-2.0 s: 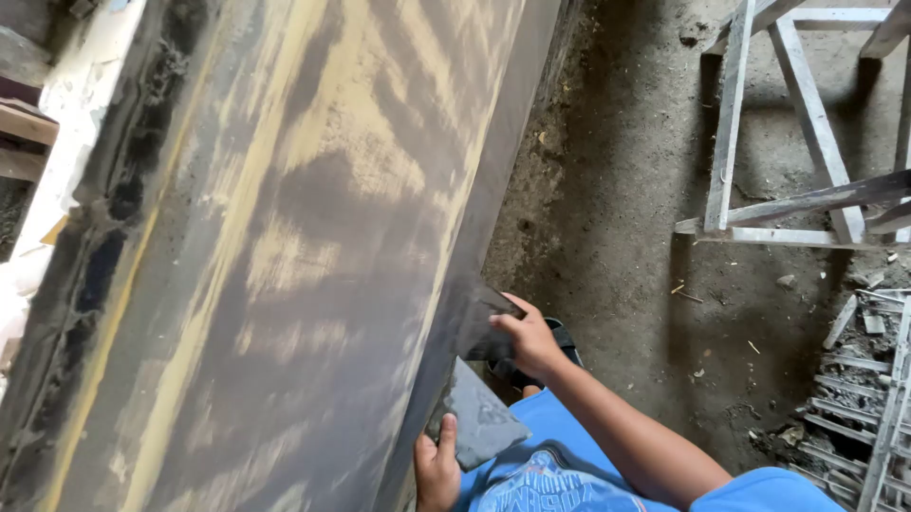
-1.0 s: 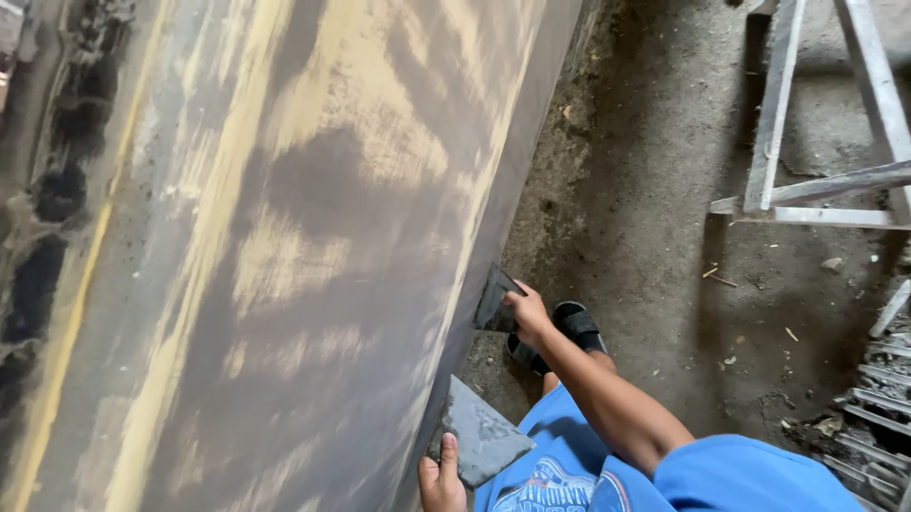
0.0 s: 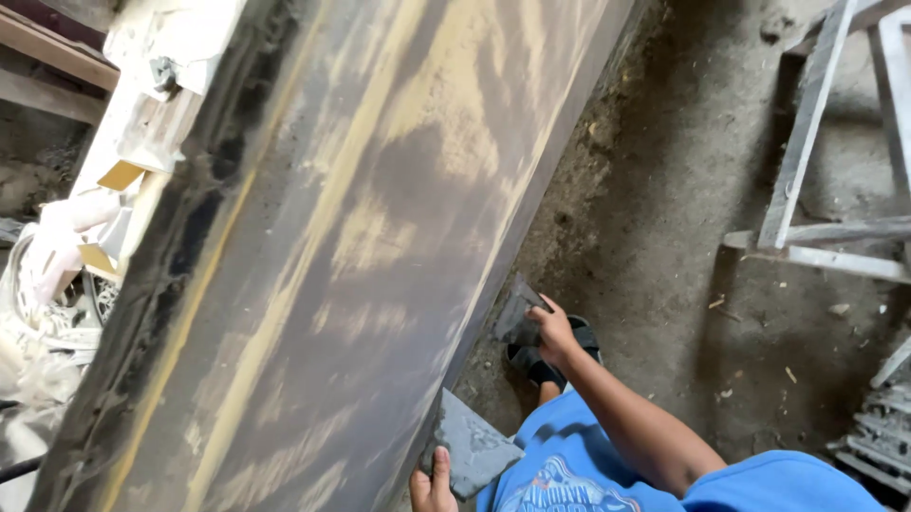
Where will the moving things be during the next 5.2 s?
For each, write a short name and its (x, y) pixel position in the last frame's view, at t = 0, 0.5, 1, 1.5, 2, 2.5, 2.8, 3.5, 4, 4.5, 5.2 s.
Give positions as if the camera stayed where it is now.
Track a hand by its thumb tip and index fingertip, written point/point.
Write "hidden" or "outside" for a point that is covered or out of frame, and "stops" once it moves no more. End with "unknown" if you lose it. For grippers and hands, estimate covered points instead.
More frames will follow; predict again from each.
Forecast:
light gray metal putty scraper: (471, 444) (447, 478) outside outside (641, 509) outside outside outside outside outside outside
dark metal putty scraper: (517, 311) (496, 342) (481, 380) (443, 443) outside outside outside outside outside outside outside
left hand: (441, 450)/(437, 433) (431, 490)/(416, 459) outside outside (626, 510)/(575, 466) outside outside outside outside outside outside
right hand: (527, 310)/(523, 298) (507, 352)/(502, 332) (487, 384)/(485, 363) (462, 451)/(458, 418) outside/(860, 498) outside outside outside outside outside outside

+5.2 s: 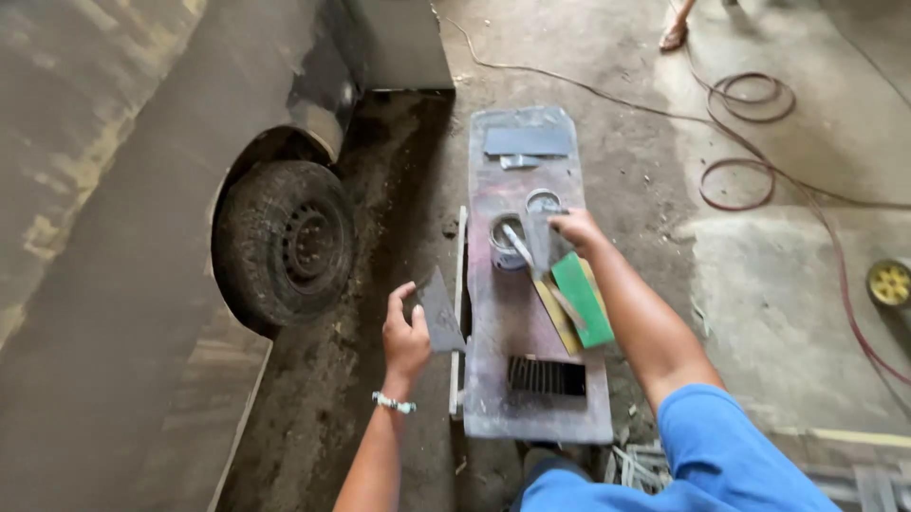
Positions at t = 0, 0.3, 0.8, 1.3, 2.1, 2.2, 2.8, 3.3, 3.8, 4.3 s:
light gray metal putty scraper: (440, 316) (440, 322) (441, 332) (379, 357) outside outside outside outside outside outside
dark metal putty scraper: (538, 236) (545, 254) (546, 260) (431, 341) outside outside hidden hidden hidden hidden
left hand: (417, 309)/(409, 286) (419, 317)/(413, 295) (417, 327)/(410, 305) (375, 362)/(367, 373) outside/(246, 510) outside outside outside outside outside
right hand: (546, 223)/(547, 225) (543, 236)/(547, 237) (544, 245)/(556, 239) (436, 334)/(440, 329) outside outside outside outside outside outside

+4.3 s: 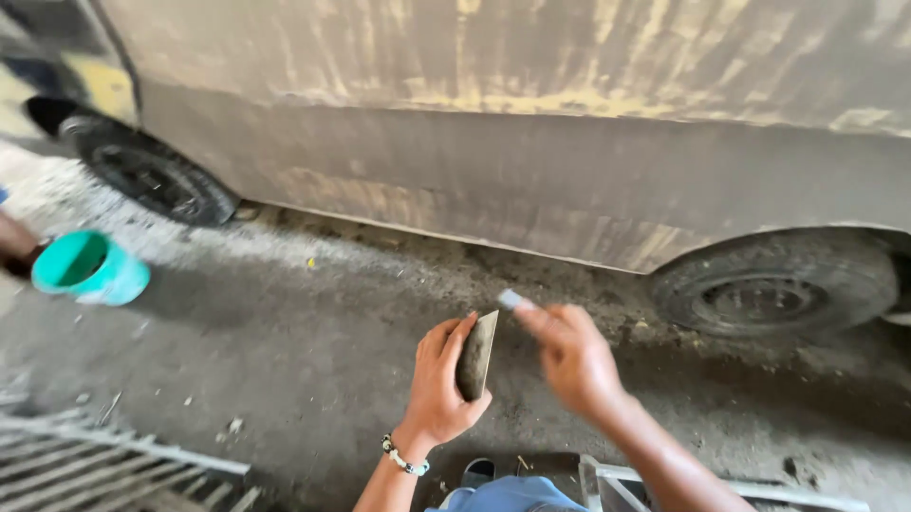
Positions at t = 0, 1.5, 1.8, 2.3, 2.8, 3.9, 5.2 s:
light gray metal putty scraper: (478, 354) (512, 371) (519, 370) (523, 369) (516, 357) (526, 366) (523, 339)
dark metal putty scraper: hidden (552, 379) (558, 392) (586, 404) (559, 387) (609, 346) hidden
left hand: (481, 386)/(470, 315) (540, 403)/(531, 338) (553, 412)/(533, 330) (525, 404)/(526, 327) (526, 399)/(509, 317) (529, 410)/(513, 316) (518, 352)/(527, 324)
right hand: (548, 346)/(519, 305) (553, 344)/(562, 340) (557, 359)/(567, 352) (579, 376)/(599, 368) (576, 407)/(569, 397) (606, 392)/(586, 358) (549, 392)/(541, 361)

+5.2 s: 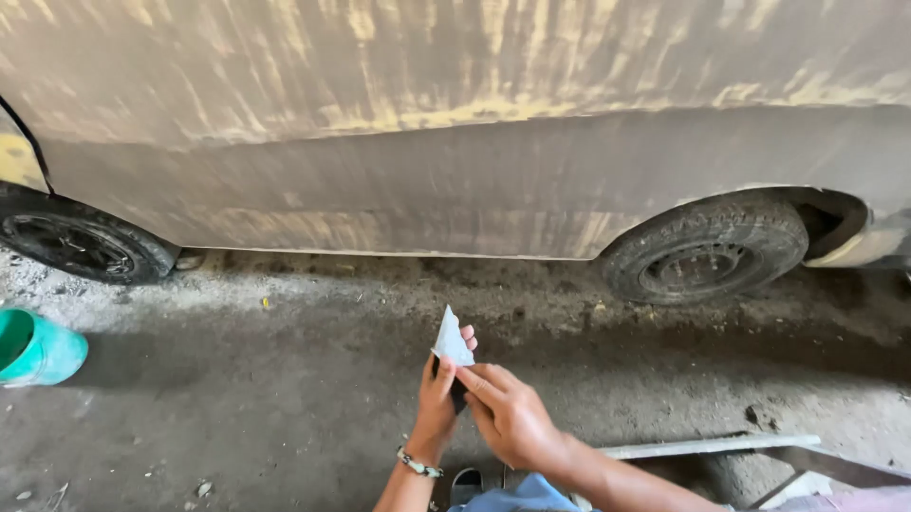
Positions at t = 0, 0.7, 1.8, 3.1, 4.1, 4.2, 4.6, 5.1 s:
light gray metal putty scraper: (451, 344) (448, 362) (486, 447) (612, 460) outside outside outside outside
dark metal putty scraper: hidden hidden (514, 361) (626, 485) outside outside outside outside
left hand: (445, 358)/(456, 329) (404, 348)/(452, 323) (513, 386)/(524, 402) (601, 449)/(591, 442) (765, 506)/(768, 497) outside outside outside
right hand: (473, 390)/(458, 362) (465, 429)/(446, 398) (527, 330)/(543, 332) (638, 479)/(640, 489) outside outside outside outside

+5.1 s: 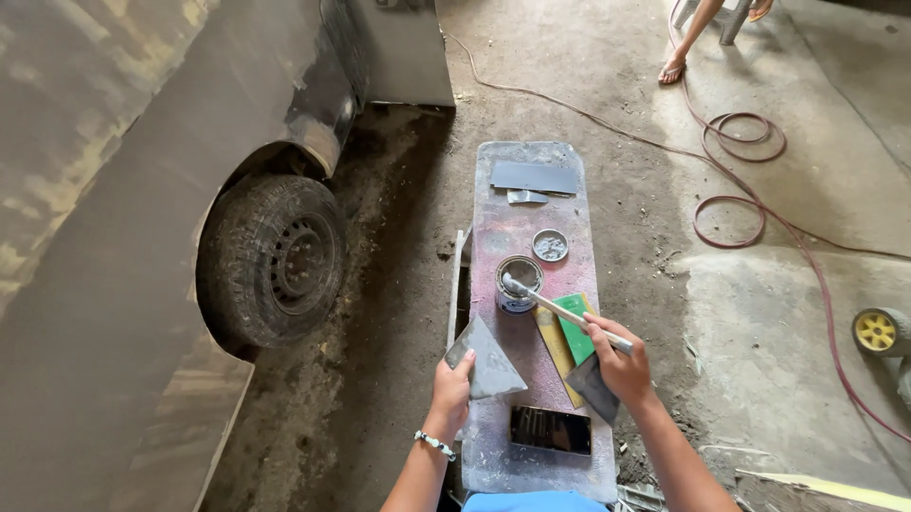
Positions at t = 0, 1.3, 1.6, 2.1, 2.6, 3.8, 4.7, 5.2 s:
light gray metal putty scraper: (485, 361) (485, 346) (479, 323) (478, 311) (486, 293) (496, 287) stops
dark metal putty scraper: (594, 388) (608, 369) (621, 382) (624, 385) (647, 394) hidden (631, 420) (658, 424)
long stirring stick: (567, 314) (578, 307) (584, 310) (582, 310) (583, 303) (595, 320) (585, 325) (605, 316)
left hand: (473, 352)/(475, 344) (469, 334)/(474, 329) (451, 308)/(465, 307) (448, 297)/(463, 295) (453, 279)/(475, 276) (460, 272)/(483, 270) stops
right hand: (591, 325)/(585, 313) (609, 317)/(596, 308) (625, 326)/(608, 318) (627, 327)/(610, 318) (644, 329)/(621, 317) (642, 356)/(632, 333) (627, 355)/(617, 335) (661, 355)/(647, 330)

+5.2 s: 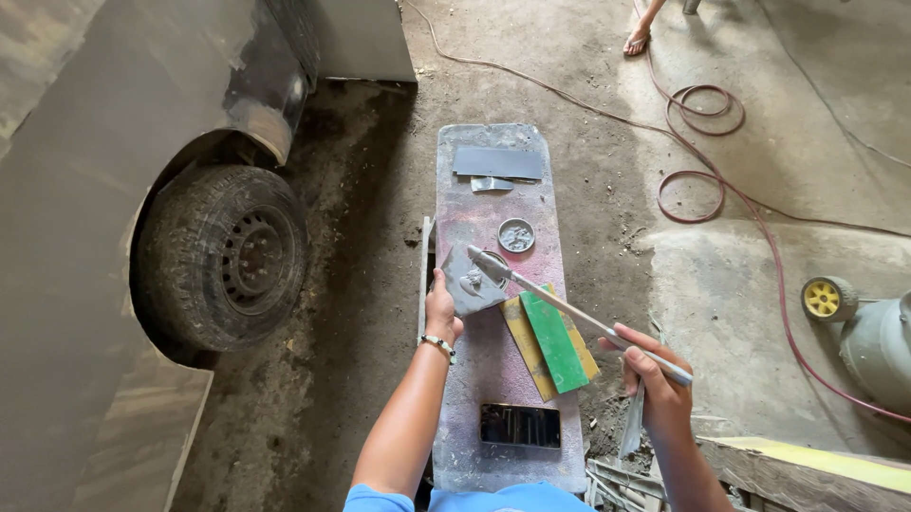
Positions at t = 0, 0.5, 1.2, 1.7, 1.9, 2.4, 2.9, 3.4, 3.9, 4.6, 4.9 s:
light gray metal putty scraper: (471, 282) (464, 297) (435, 321) (419, 357) (394, 393) outside outside outside outside outside outside
dark metal putty scraper: (632, 422) (565, 391) (581, 392) (585, 370) (561, 409) outside outside outside outside outside outside
long stirring stick: (578, 314) (538, 311) (545, 307) (545, 307) (545, 307) (545, 307) hidden hidden hidden hidden hidden
left hand: (435, 269)/(456, 272) (427, 283)/(450, 283) (395, 311)/(419, 306) (376, 354)/(405, 343) (348, 395)/(378, 377) outside outside outside outside outside outside
right hand: (633, 353)/(620, 327) (559, 333)/(554, 314) (572, 340)/(558, 338) (599, 325)/(581, 322) (576, 346)/(545, 359) outside outside outside outside outside outside

